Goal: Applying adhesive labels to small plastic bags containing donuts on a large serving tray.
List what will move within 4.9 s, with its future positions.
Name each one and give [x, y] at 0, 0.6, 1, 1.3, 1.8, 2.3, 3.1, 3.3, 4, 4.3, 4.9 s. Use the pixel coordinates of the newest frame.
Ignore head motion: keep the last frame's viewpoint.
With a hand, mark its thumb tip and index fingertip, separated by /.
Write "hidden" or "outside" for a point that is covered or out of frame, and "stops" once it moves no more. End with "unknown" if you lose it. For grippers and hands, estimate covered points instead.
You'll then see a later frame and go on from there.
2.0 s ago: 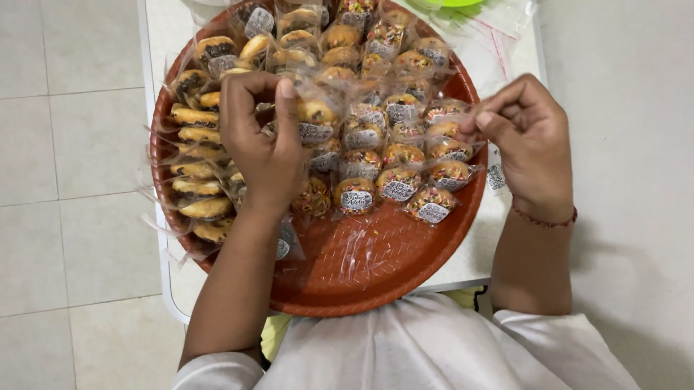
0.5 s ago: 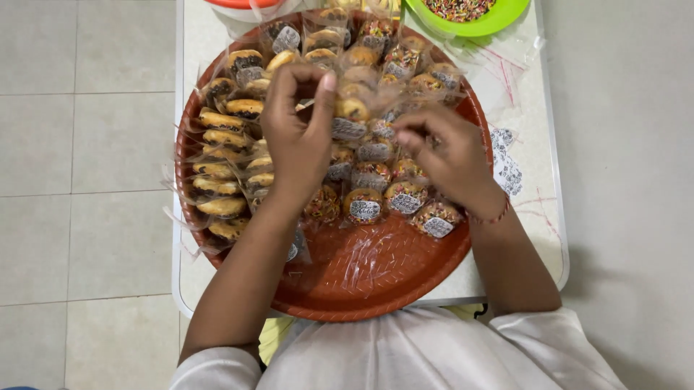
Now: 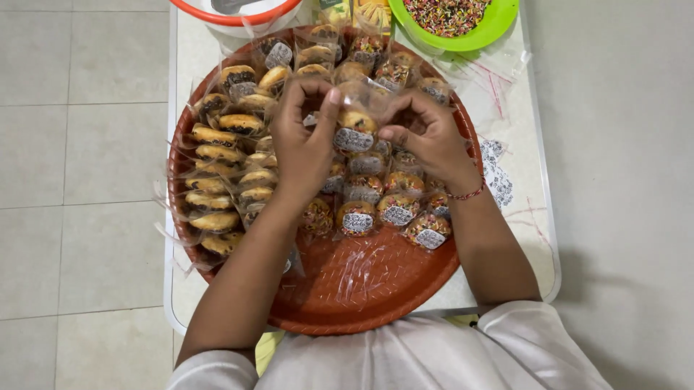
bagged plain-backed donut with label: [356, 129] [376, 120] [369, 121] [372, 121] [372, 124] [373, 108] [372, 113] [377, 119] [379, 119] [384, 123] [380, 118]
left hand: [332, 88]/[332, 93] [354, 108]/[344, 102] [346, 104]/[341, 104] [342, 101]/[340, 104] [342, 108]/[348, 117] [359, 122]/[357, 85] [363, 128]/[349, 76] [366, 132]/[363, 87] [371, 134]/[369, 89] [373, 136]/[370, 88] [369, 128]/[366, 84]
right hand: [380, 132]/[385, 120] [401, 100]/[411, 105] [398, 106]/[406, 113] [398, 106]/[408, 110] [403, 112]/[399, 123] [389, 123]/[391, 88] [389, 123]/[423, 66] [416, 115]/[451, 47] [399, 115]/[407, 104] [406, 107]/[417, 112] [414, 105]/[398, 108]

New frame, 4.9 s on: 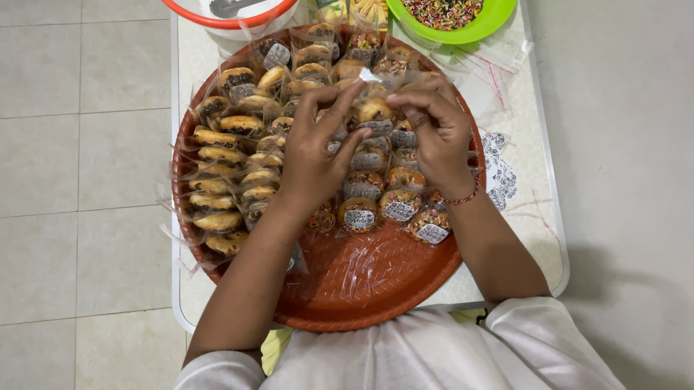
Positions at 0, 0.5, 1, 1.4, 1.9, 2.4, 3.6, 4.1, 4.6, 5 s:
bagged plain-backed donut with label: [375, 115] [364, 109] [365, 112] [364, 113] [366, 113] [375, 124] [457, 109] [449, 115] stops
bagged sprinkle donut with label: [430, 226] [430, 226] [430, 226] [430, 226] [430, 226] [430, 226] hidden hidden [446, 222] [427, 230]
left hand: [365, 125]/[359, 81] [355, 118]/[350, 76] [360, 120]/[353, 97] [366, 129]/[347, 116] [362, 124]/[341, 86] [376, 142]/[347, 70] [456, 215]/[471, 192] [449, 222]/[467, 190] [436, 231]/[467, 187] [395, 182]/[402, 160]
right hand: [409, 100]/[392, 104] [376, 121]/[382, 80] [370, 122]/[375, 90] [371, 119]/[375, 94] [376, 124]/[391, 97] [382, 138]/[374, 104] [468, 117]/[471, 95] [466, 114]/[459, 99] [462, 115]/[457, 91] [463, 147]/[455, 134]

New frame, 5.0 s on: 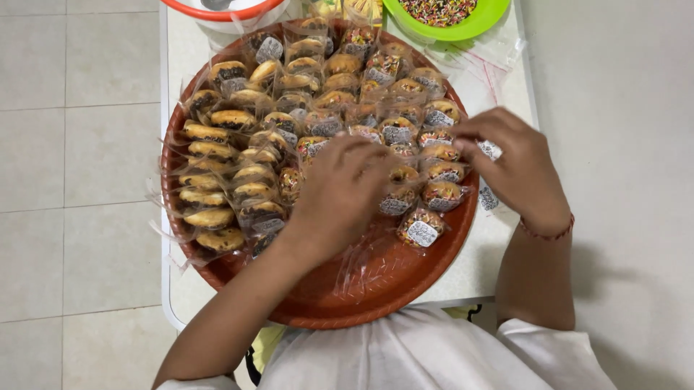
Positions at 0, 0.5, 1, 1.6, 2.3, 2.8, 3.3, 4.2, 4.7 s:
bagged sprinkle donut with label: [397, 199] [393, 200] [396, 185] [378, 173] [350, 171] [368, 166] [358, 169] [363, 188] [361, 188]
left hand: [388, 179]/[396, 158] [385, 188]/[383, 171] [380, 176]/[383, 183] [362, 172]/[362, 169] [329, 161]/[311, 140] [356, 122]/[366, 122] [334, 128]/[343, 132] [382, 157]/[371, 152] [378, 150]/[374, 146]
right hand: [457, 145]/[449, 131] [422, 241]/[439, 211] [422, 237]/[438, 216] [424, 233]/[437, 219] [359, 184]/[377, 121] [372, 171]/[410, 112] [360, 178]/[383, 141] [387, 156]/[379, 156] [378, 158]/[380, 152]

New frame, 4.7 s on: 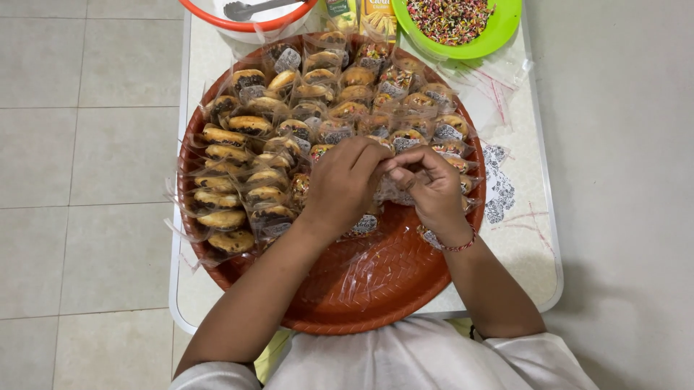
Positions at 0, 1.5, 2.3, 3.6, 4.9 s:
bagged sprinkle donut with label: [378, 193] [381, 192] [369, 187] [377, 199] [336, 158]
left hand: [391, 159]/[387, 155] [392, 164]/[387, 160] [372, 152]/[371, 151] [392, 172]/[391, 165] [307, 118]/[308, 122]
right hand: [390, 167]/[392, 161] [396, 170]/[395, 165] [414, 161]/[412, 163] [405, 170]/[394, 177] [453, 141]/[453, 140]

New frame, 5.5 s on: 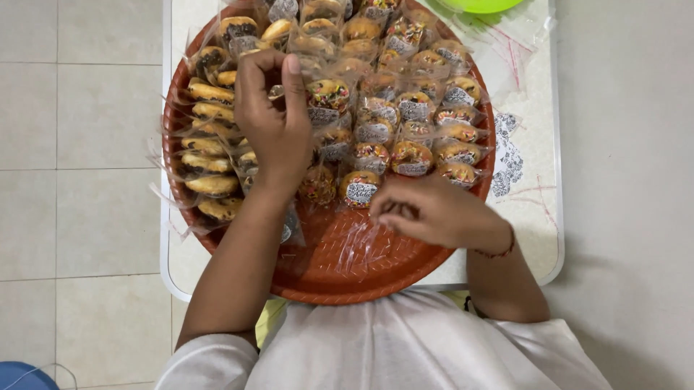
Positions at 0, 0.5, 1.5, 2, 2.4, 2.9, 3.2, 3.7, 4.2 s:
bagged sprinkle donut with label: [327, 101] [330, 105] [331, 107] [333, 108] [333, 108] [382, 101] [370, 97] [365, 97] [368, 102]
bagged sprinkle donut with label: [447, 206] [447, 206] [447, 206] [447, 206] [447, 206] [447, 206] [442, 204] [423, 211] [423, 211]
left hand: [289, 60]/[292, 68] [289, 65]/[292, 73] [296, 67]/[296, 75] [298, 68]/[298, 76] [296, 67]/[299, 76] [356, 52]/[354, 60] [336, 50]/[336, 56] [333, 55]/[334, 59] [330, 58]/[336, 64]
right hand: [382, 221]/[373, 219] [355, 253]/[359, 248] [367, 227]/[365, 221] [366, 231]/[373, 228] [394, 209]/[372, 203] [414, 95]/[410, 82] [395, 81]/[390, 75] [394, 87]/[397, 80] [392, 89]/[393, 85]

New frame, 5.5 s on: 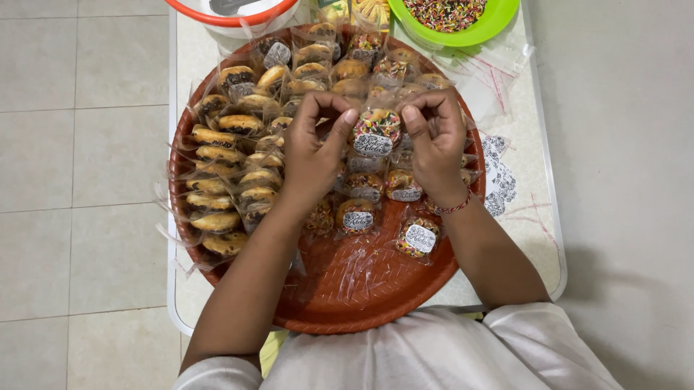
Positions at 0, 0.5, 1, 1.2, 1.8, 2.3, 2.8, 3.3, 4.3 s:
bagged sprinkle donut with label: [376, 132] [370, 135] [369, 131] [377, 121] [370, 114] [370, 118] [373, 126] [373, 120] [440, 142]
left hand: [352, 111]/[347, 109] [342, 107]/[338, 113] [340, 107]/[356, 94] [364, 123]/[355, 84] [363, 129]/[349, 85] [359, 131]/[349, 105] [366, 144]/[350, 133] [365, 132]/[346, 117] [389, 185]/[381, 138]
right hand: [409, 109]/[412, 110] [406, 106]/[410, 110] [406, 111]/[390, 101] [388, 119]/[395, 85] [372, 129]/[393, 84] [375, 127]/[385, 99] [372, 136]/[386, 115] [376, 129]/[394, 108] [450, 154]/[453, 124]

